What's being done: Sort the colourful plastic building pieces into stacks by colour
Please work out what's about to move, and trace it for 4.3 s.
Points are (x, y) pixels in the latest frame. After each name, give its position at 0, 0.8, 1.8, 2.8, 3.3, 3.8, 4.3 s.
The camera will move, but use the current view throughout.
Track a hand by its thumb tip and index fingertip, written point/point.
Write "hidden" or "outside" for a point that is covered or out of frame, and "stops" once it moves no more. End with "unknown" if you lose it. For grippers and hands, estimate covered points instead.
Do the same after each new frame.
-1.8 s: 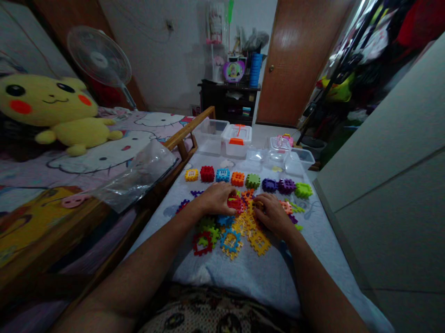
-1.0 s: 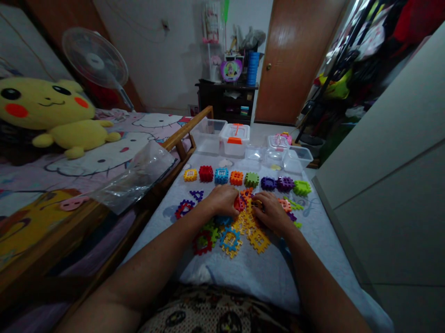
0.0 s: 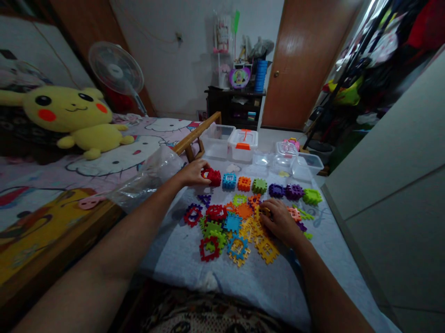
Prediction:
left hand: (209, 181)/(209, 172) (212, 180)/(216, 172) (201, 204)/(206, 199) (215, 222)/(217, 211) (216, 217)/(215, 218) (212, 210)/(212, 211) (213, 212)/(214, 209)

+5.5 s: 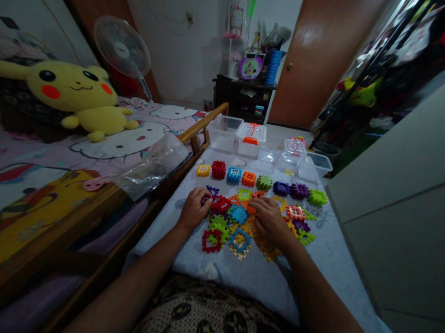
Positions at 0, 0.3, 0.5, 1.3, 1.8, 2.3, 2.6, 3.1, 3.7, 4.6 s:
light blue solid square piece: (239, 214) (237, 212) (246, 205) (250, 205) (250, 205) (249, 205) (247, 205) (248, 205) (251, 205) (235, 172)
light blue square frame piece: (241, 241) (241, 241) (241, 241) (237, 238) (238, 234) (249, 203) (247, 204) (248, 203) (252, 203) (236, 169)
left hand: (211, 199)/(212, 199) (211, 198)/(213, 198) (211, 199)/(213, 199) (211, 199)/(212, 199) (210, 199)/(213, 199) (211, 200)/(213, 200) (210, 200)/(212, 200) (242, 212)/(240, 196) (251, 212)/(247, 204) (230, 176)/(236, 168)
right hand: (256, 216)/(244, 207) (246, 216)/(238, 215) (254, 209)/(247, 200) (237, 248)/(237, 229) (238, 249)/(238, 228) (254, 212)/(250, 198) (252, 209)/(244, 201) (257, 208)/(250, 194) (275, 202)/(269, 193) (276, 203)/(270, 192)

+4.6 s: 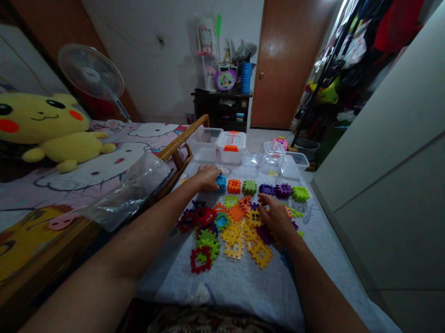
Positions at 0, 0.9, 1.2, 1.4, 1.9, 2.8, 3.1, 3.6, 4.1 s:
left hand: (216, 187)/(221, 178) (206, 188)/(206, 181) (197, 201)/(196, 200) (199, 203)/(198, 201) (197, 202)/(197, 201) (199, 204)/(201, 204) (203, 209)/(205, 207) (198, 203)/(199, 201) (199, 204)/(200, 202)
right hand: (262, 206)/(256, 197) (277, 198)/(273, 193) (275, 200)/(270, 197) (270, 205)/(263, 201) (260, 210)/(251, 203) (254, 213)/(246, 210) (258, 212)/(251, 209) (285, 202)/(279, 200) (260, 214)/(261, 214)

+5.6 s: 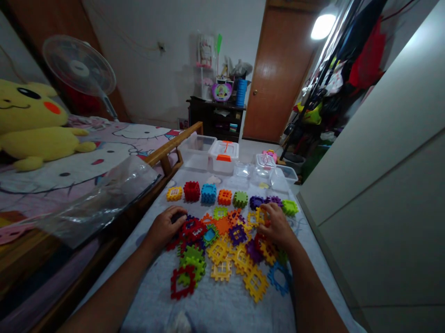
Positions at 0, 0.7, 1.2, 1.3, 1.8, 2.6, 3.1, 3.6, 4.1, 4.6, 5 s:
yellow window piece: (261, 217) (238, 230) (238, 230) (238, 230) (238, 230) (237, 230) (231, 232) (232, 231) (186, 204) (174, 190) (175, 191)
yellow square frame piece: (253, 219) (251, 219) (253, 223) (253, 221) (248, 227) (238, 233) (232, 236) (232, 235) (186, 206) (174, 193) (175, 194)
left hand: (186, 217)/(187, 215) (187, 217)/(187, 215) (187, 217)/(187, 215) (187, 217)/(187, 215) (186, 217)/(187, 215) (185, 216)/(186, 214) (223, 250)/(228, 223) (231, 242)/(229, 230) (186, 213)/(187, 200) (175, 199)/(175, 191) (171, 201)/(178, 191)
right hand: (263, 224)/(259, 209) (257, 222)/(252, 213) (258, 221)/(255, 221) (258, 219)/(256, 221) (251, 235)/(249, 223) (241, 239)/(233, 219) (235, 242)/(232, 214) (256, 217)/(253, 205) (255, 217)/(253, 207) stops

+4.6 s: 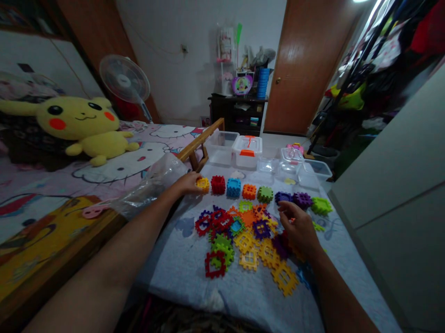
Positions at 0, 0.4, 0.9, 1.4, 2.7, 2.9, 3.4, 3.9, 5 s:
orange window piece: (300, 224) (300, 224) (300, 224) (300, 224) (288, 220) (287, 222) (285, 218) (250, 216) (249, 221)
left hand: (204, 191)/(203, 184) (200, 193)/(205, 184) (204, 193)/(206, 187) (208, 202)/(207, 190) (215, 211)/(213, 209) stops
right hand: (282, 214)/(278, 205) (282, 214)/(278, 205) (298, 206)/(296, 199) (307, 219)/(307, 215) (287, 228)/(288, 215) (285, 230)/(284, 215) (282, 226)/(284, 213) (252, 225)/(250, 214) (249, 229)/(250, 218)

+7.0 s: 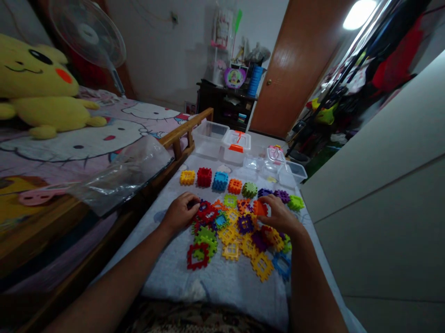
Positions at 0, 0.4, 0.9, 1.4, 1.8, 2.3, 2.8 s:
orange window piece: (260, 209) (238, 184) stops
orange solid square piece: (259, 210) (238, 185) stops
purple square piece: (284, 230) (284, 230) (284, 230) (284, 230) (285, 230) (277, 230) (266, 227)
right hand: (259, 216)/(257, 202) (238, 190)/(239, 178) (237, 188)/(238, 174) (285, 223)/(282, 217) (283, 240)/(281, 225) (281, 229)/(279, 228) (272, 234)/(270, 229)

